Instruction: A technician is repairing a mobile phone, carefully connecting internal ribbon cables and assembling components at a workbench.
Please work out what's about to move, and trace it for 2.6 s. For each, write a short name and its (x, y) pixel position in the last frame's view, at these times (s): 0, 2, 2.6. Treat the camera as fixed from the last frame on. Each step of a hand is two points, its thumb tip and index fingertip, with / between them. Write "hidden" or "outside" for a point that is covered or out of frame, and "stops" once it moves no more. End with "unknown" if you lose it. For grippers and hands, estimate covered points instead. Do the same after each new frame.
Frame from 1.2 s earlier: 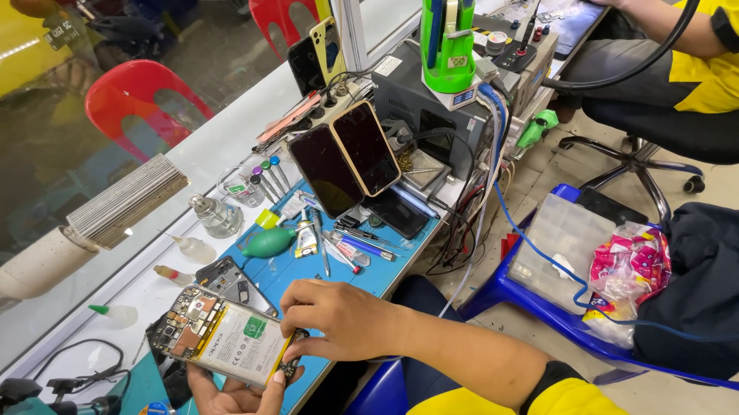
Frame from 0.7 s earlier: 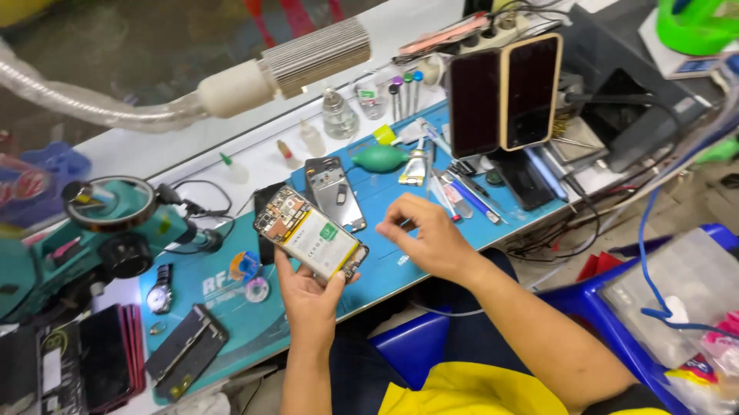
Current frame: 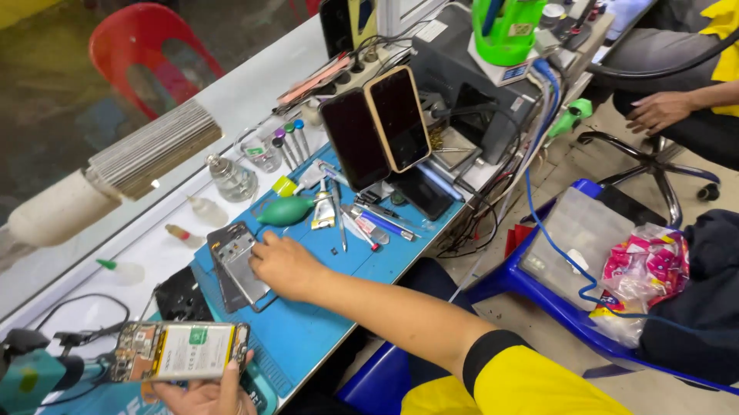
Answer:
opened phone with exposed battery: (181, 352) (191, 349) (232, 302)
small black phone speaker module: hidden (315, 269) (304, 301)
left hand: (228, 356)/(158, 358) (250, 343)/(175, 347) (289, 322)/(196, 319)
right hand: (260, 269)/(261, 264) (323, 265)/(319, 261) (313, 297)/(316, 283)

